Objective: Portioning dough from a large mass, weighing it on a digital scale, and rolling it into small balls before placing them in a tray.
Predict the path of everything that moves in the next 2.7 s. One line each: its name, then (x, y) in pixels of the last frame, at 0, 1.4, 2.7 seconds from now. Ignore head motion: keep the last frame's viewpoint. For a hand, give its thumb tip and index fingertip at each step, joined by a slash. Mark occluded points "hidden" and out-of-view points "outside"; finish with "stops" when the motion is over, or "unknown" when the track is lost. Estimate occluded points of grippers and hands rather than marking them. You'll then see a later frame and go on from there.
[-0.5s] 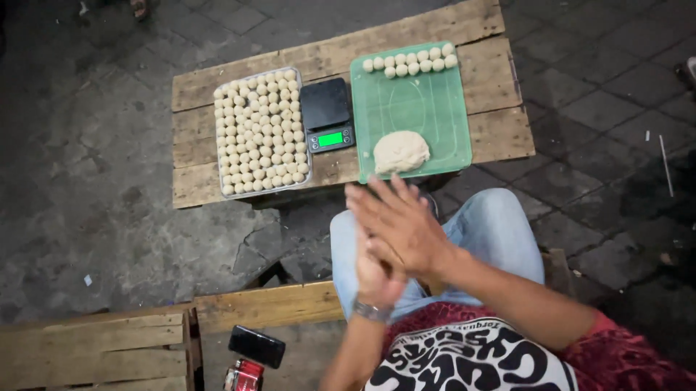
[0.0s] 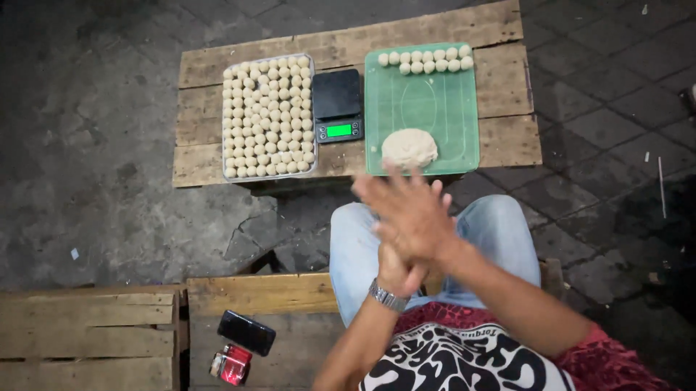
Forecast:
small dough ball: hidden (408, 170) (410, 55)
left hand: (356, 242)/(358, 198) (411, 176)/(405, 166) (430, 142)/(433, 112)
right hand: (369, 228)/(354, 190) (478, 182)/(493, 164) (490, 174)/(502, 164)

